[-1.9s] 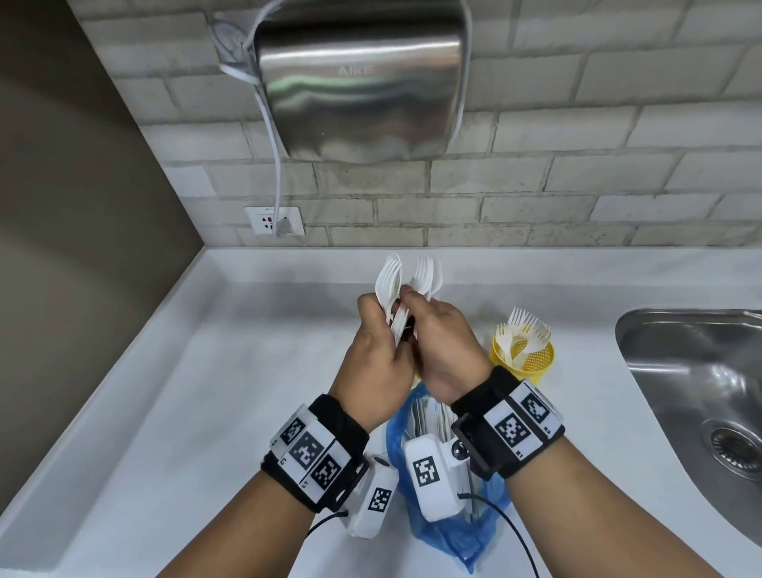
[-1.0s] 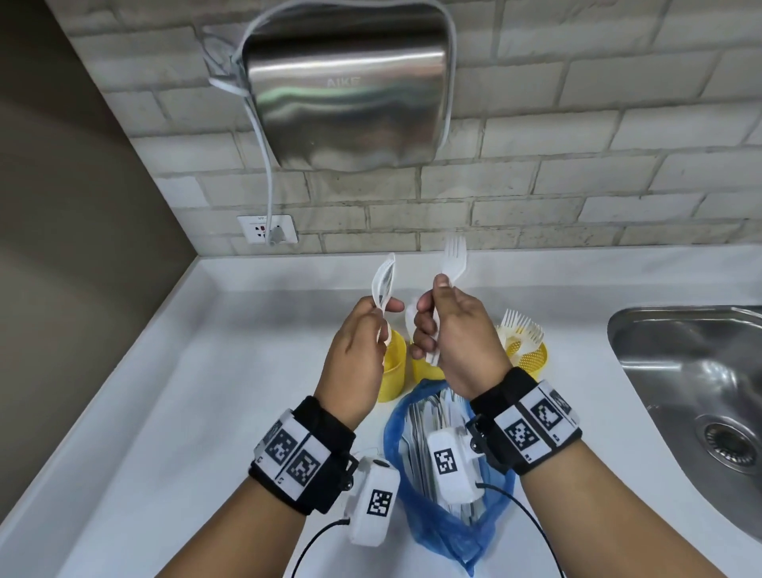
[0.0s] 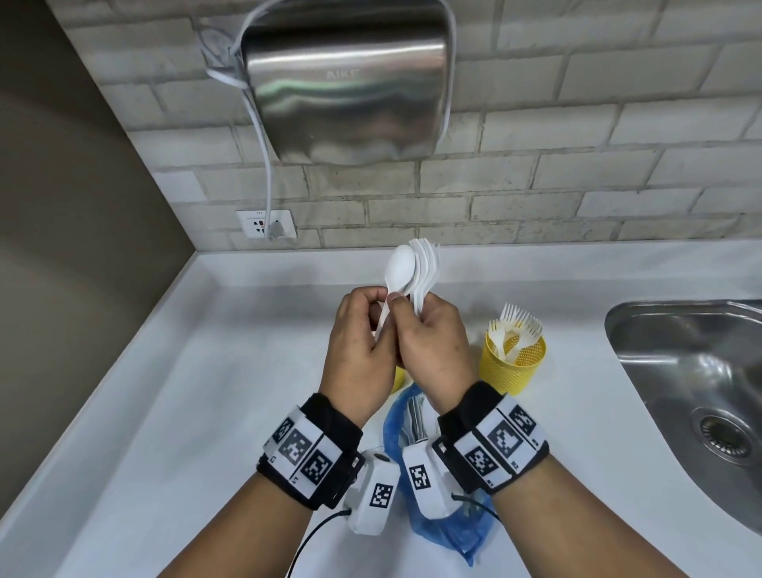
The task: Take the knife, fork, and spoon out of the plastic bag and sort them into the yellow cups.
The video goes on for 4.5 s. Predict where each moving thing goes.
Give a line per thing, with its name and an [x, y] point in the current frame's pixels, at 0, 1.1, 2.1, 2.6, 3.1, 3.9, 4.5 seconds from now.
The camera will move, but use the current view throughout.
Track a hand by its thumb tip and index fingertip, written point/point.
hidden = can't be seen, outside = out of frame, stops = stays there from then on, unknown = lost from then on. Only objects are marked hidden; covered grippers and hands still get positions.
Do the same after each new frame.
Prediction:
white plastic spoon: [394, 286] [376, 285] [374, 240] [384, 231] [396, 254] [376, 320] hidden
bunch of white plastic forks: [423, 280] [467, 286] [423, 318] [412, 320] [472, 268] [530, 275] [535, 310]
left hand: [391, 310]/[392, 298] [383, 296]/[374, 322] [418, 285]/[378, 284] [421, 259]/[391, 267] [392, 251]/[396, 298] [377, 316]/[377, 307] [404, 340]/[401, 319]
right hand: [395, 294]/[401, 322] [445, 295]/[440, 295] [427, 286]/[401, 337] [392, 323]/[407, 352] [446, 271]/[436, 276] [518, 290]/[509, 295] [522, 315]/[522, 334]

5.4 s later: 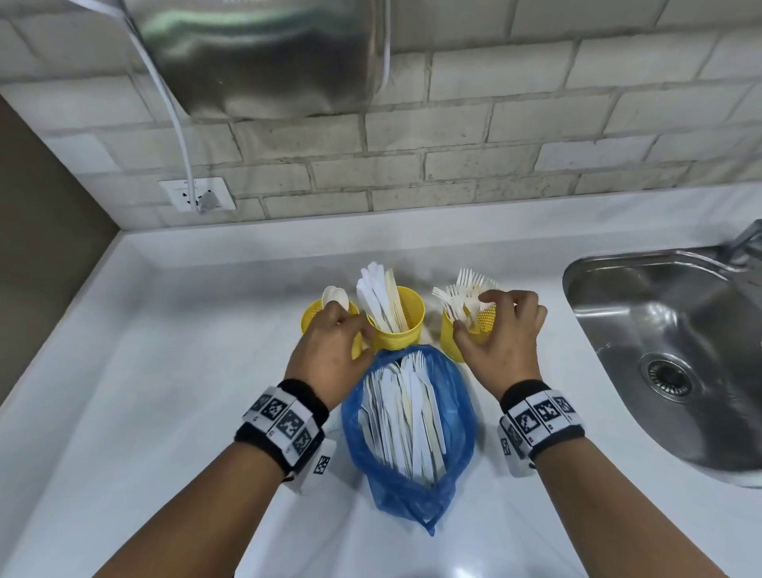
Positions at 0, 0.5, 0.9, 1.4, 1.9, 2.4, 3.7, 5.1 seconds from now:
left hand: [369, 350]/[369, 340] [330, 347]/[337, 340] [329, 351]/[337, 339] [369, 386]/[364, 386] [397, 427]/[368, 436] [437, 428]/[405, 442] [402, 415]/[355, 404] [423, 427]/[416, 417]
right hand: [459, 326]/[481, 303] [465, 333]/[465, 327] [464, 327]/[465, 320] [448, 358]/[444, 346] [413, 426]/[438, 412] [416, 431]/[435, 426] [431, 398]/[425, 410] [418, 417]/[417, 406]

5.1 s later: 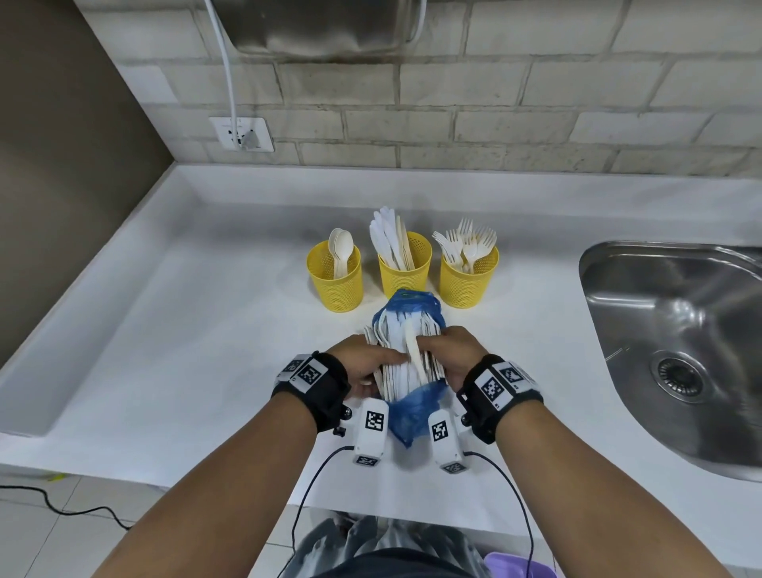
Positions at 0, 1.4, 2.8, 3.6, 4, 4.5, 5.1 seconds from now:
blue plastic bag: [408, 364] [418, 368] [426, 363] [426, 366] [424, 368] [425, 367] [431, 368]
bunch of mixed white plastic cutlery: [402, 353] [416, 350] [419, 347] [416, 351] [415, 351] [413, 348] [413, 338]
left hand: [408, 362]/[405, 355] [428, 361]/[387, 329] [400, 329]/[385, 323] [403, 345]/[386, 339] [388, 354]/[388, 361] [411, 340]/[387, 341] [406, 324]/[403, 331]
right hand: [404, 352]/[409, 347] [447, 344]/[453, 351] [451, 327]/[460, 328] [438, 348]/[453, 359] [448, 355]/[455, 356] [440, 339]/[451, 353] [439, 334]/[434, 345]

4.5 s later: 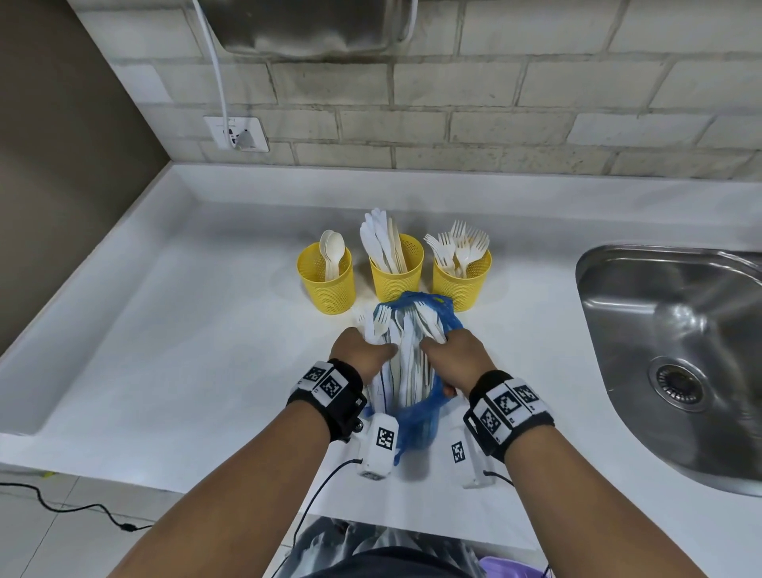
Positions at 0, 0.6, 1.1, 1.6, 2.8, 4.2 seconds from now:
blue plastic bag: [414, 372] [420, 373] [431, 373] [419, 375] [417, 377] [410, 379]
bunch of mixed white plastic cutlery: [402, 353] [402, 343] [394, 340] [387, 339] [380, 336] [364, 338]
left hand: [401, 345]/[378, 345] [396, 328]/[394, 335] [411, 314]/[405, 329] [404, 343]/[383, 328] [395, 352]/[363, 326] [384, 328]/[374, 329]
right hand: [430, 344]/[441, 358] [429, 338]/[423, 350] [403, 346]/[392, 342] [431, 363]/[417, 348] [408, 352]/[408, 330] [423, 305]/[428, 320]

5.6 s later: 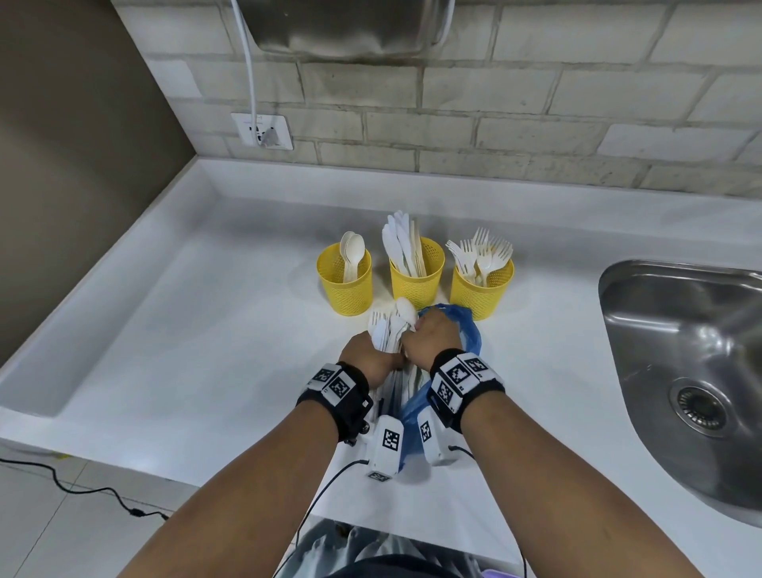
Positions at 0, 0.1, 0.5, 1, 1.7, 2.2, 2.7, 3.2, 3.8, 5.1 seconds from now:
bunch of mixed white plastic cutlery: [391, 346] [390, 347] [391, 340] [418, 322] [423, 311] [416, 303] [424, 286] [429, 285] [427, 262] [422, 258]
left hand: [406, 362]/[401, 351] [409, 359]/[400, 347] [413, 340]/[400, 340] [438, 303]/[441, 303] [447, 321]/[450, 297] [437, 308]/[440, 298] [465, 294]/[455, 264] [469, 312]/[471, 288] [469, 276]/[447, 263] [462, 278]/[452, 257]
right hand: [408, 332]/[418, 331] [414, 330]/[422, 326] [458, 317]/[458, 314] [454, 299]/[457, 293] [455, 296]/[450, 305] [431, 303]/[436, 276] [414, 334]/[410, 306] [413, 350]/[418, 351] [413, 316]/[406, 315] [449, 318]/[408, 317]

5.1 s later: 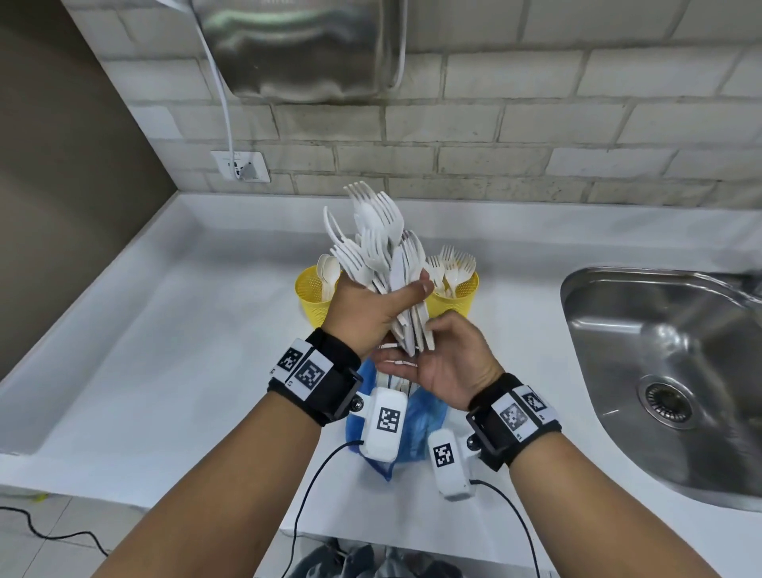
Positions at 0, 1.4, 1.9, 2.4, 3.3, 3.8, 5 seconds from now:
bunch of mixed white plastic cutlery: [387, 272] [393, 277] [395, 283] [339, 275] [268, 282] stops
left hand: [423, 288]/[414, 270] [434, 293]/[431, 274] [436, 302]/[428, 284] [367, 293]/[352, 271] [307, 296]/[307, 280] [303, 294]/[292, 272] [297, 299]/[293, 298]
right hand: [414, 325]/[379, 327] [425, 302]/[407, 295] [420, 305]/[405, 305] [418, 273]/[399, 254] [314, 290]/[300, 264] [293, 294]/[278, 258] [290, 262]/[293, 257]

